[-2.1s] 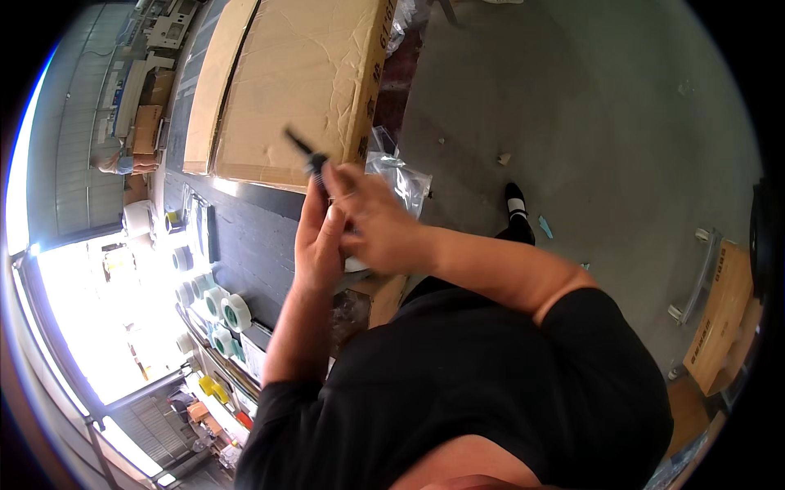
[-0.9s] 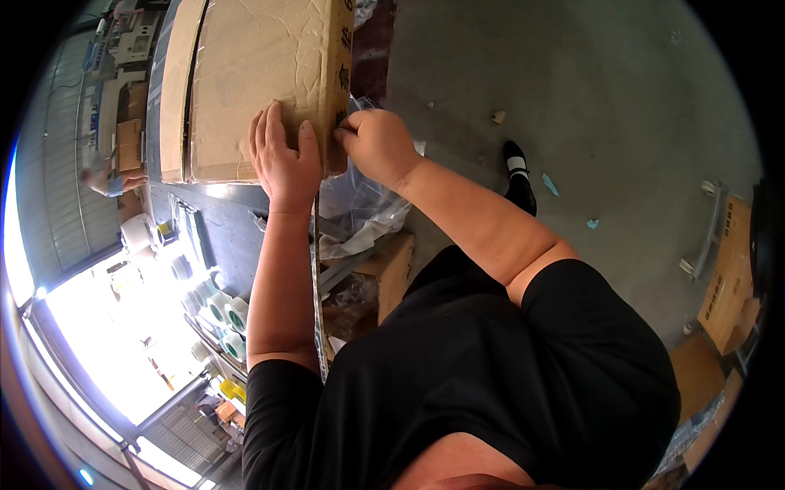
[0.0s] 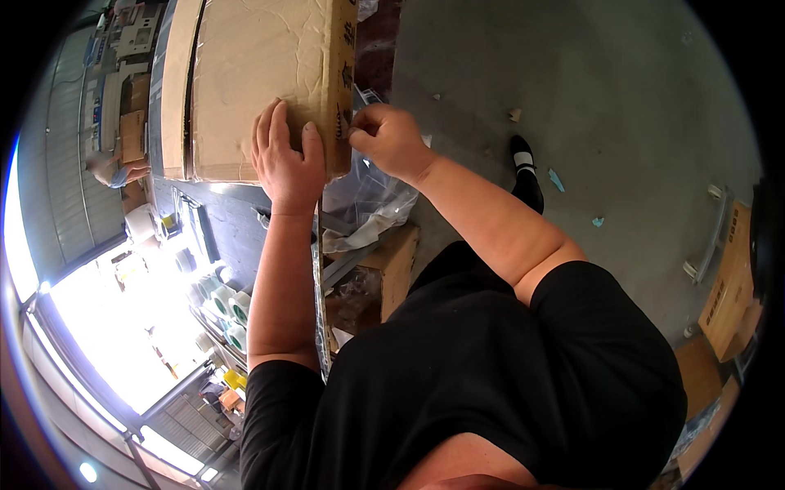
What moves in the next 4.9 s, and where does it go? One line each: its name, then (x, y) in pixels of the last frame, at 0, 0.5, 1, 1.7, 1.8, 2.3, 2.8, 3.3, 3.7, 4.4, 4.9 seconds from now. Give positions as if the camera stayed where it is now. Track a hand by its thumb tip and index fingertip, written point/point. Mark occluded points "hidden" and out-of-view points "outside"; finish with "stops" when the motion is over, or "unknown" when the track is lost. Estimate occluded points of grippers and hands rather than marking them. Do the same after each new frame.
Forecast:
torn cardboard scrap: (352, 127) (353, 121) (374, 123) hidden hidden hidden hidden hidden hidden hidden hidden
torn cardboard scrap: hidden hidden hidden hidden hidden hidden (340, 72) (345, 80) (359, 107) hidden hidden
right hand: (348, 134)/(351, 131) (360, 128)/(354, 135) (382, 119)/(380, 124) (343, 67)/(343, 58) (341, 67)/(340, 56) (336, 70)/(338, 60) (345, 80)/(351, 70) (353, 88)/(355, 76) (382, 117)/(381, 108) (367, 58)/(368, 50) (340, 25)/(340, 18)

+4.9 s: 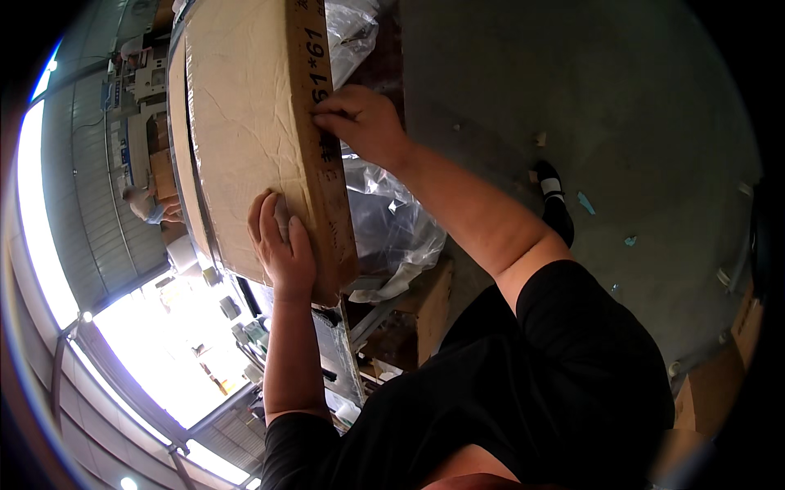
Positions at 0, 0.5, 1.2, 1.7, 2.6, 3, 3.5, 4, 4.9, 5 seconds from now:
torn cardboard scrap: hidden hidden (321, 123) (326, 134) (368, 109) hidden hidden hidden hidden hidden
right hand: (321, 121)/(318, 111) (318, 122)/(319, 115) (331, 132)/(325, 114) (337, 137)/(336, 123) (382, 130)/(379, 124) (364, 155)/(362, 142) (348, 175)/(344, 167) (349, 175)/(347, 164) (349, 167)/(344, 150) (345, 168)/(336, 153)

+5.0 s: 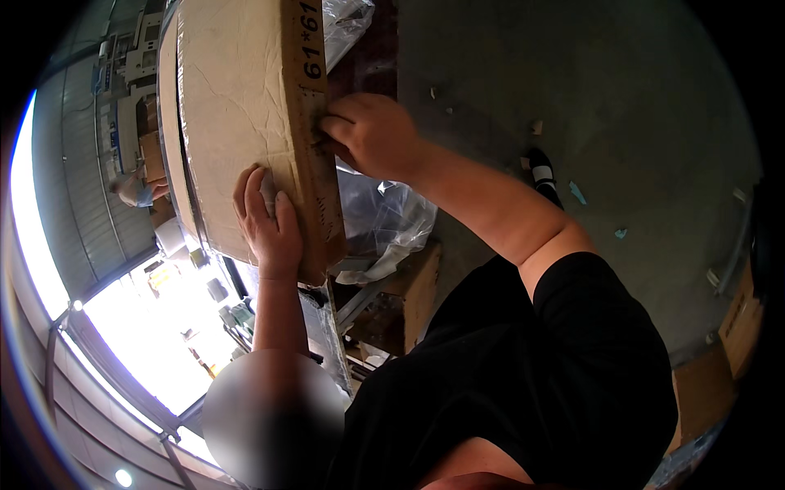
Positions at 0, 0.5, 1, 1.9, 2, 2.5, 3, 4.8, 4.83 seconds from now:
left hand: (279, 196)/(262, 170) (280, 197)/(262, 171) (295, 104)/(247, 68) (302, 109)/(259, 66) (300, 110)/(257, 65) (297, 114)/(258, 64) stops
right hand: (336, 144)/(326, 128) (332, 120)/(332, 117) (401, 131)/(407, 137) (324, 99)/(325, 95) (324, 93)/(324, 84) (308, 46)/(307, 34) (310, 49)/(309, 41) (335, 70)/(328, 57) (333, 69)/(327, 56)

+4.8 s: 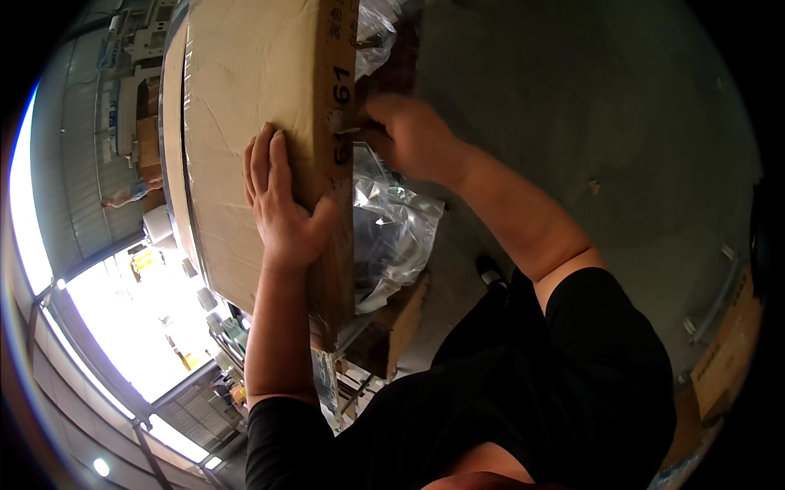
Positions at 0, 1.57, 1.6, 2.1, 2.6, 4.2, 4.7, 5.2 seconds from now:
right hand: (360, 141)/(354, 124) (345, 164)/(348, 151) (350, 159)/(354, 147) (338, 167)/(345, 153) (348, 146)/(356, 134) (342, 106)/(346, 91) (340, 115)/(354, 112) (344, 96)/(350, 93)

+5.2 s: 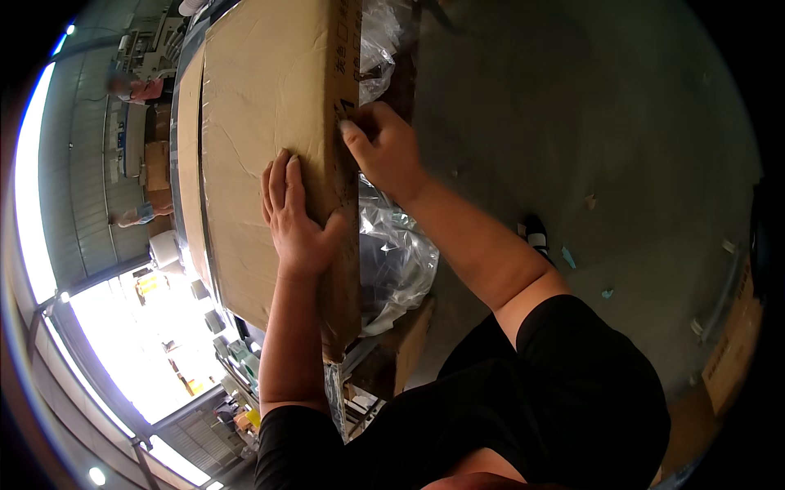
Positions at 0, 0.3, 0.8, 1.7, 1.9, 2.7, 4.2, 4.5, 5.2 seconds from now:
right hand: (348, 127)/(353, 124) (358, 118)/(364, 120) (356, 108)/(361, 114) (369, 104)/(377, 91) (345, 103)/(350, 89) (374, 80)/(374, 86) (358, 82)/(363, 87) (346, 64)/(354, 68) (399, 95)/(395, 99)

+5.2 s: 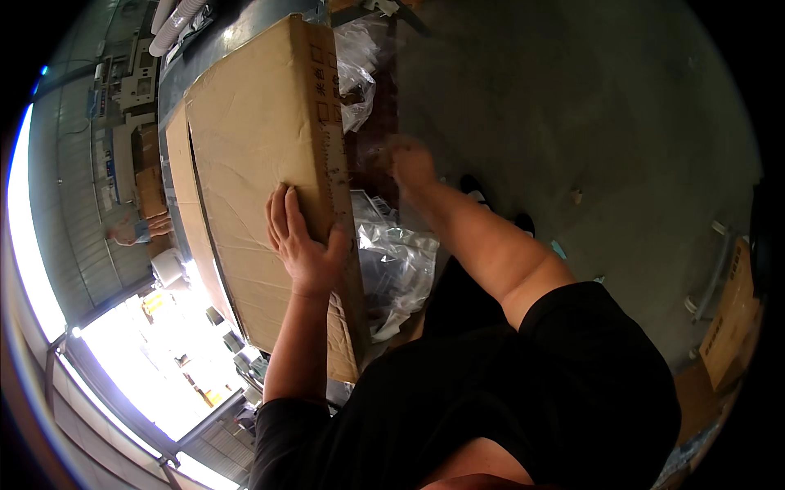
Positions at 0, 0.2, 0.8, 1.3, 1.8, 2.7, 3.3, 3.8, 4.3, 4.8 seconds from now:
left hand: (333, 227)/(290, 189) (334, 229)/(289, 191) (334, 230)/(290, 192) (338, 229)/(291, 192) (335, 231)/(290, 193) (335, 232)/(290, 194) (303, 164)/(259, 126) (298, 123)/(262, 86) (300, 121)/(267, 84) (307, 116)/(271, 82)
right hand: (383, 141)/(379, 143) (379, 154)/(385, 156) (328, 125)/(332, 118) (334, 106)/(342, 103) (339, 96)/(343, 104) (385, 120)/(390, 136) (336, 68)/(337, 60) (321, 76)/(319, 64) (320, 90)/(323, 80) (324, 87)/(330, 84)

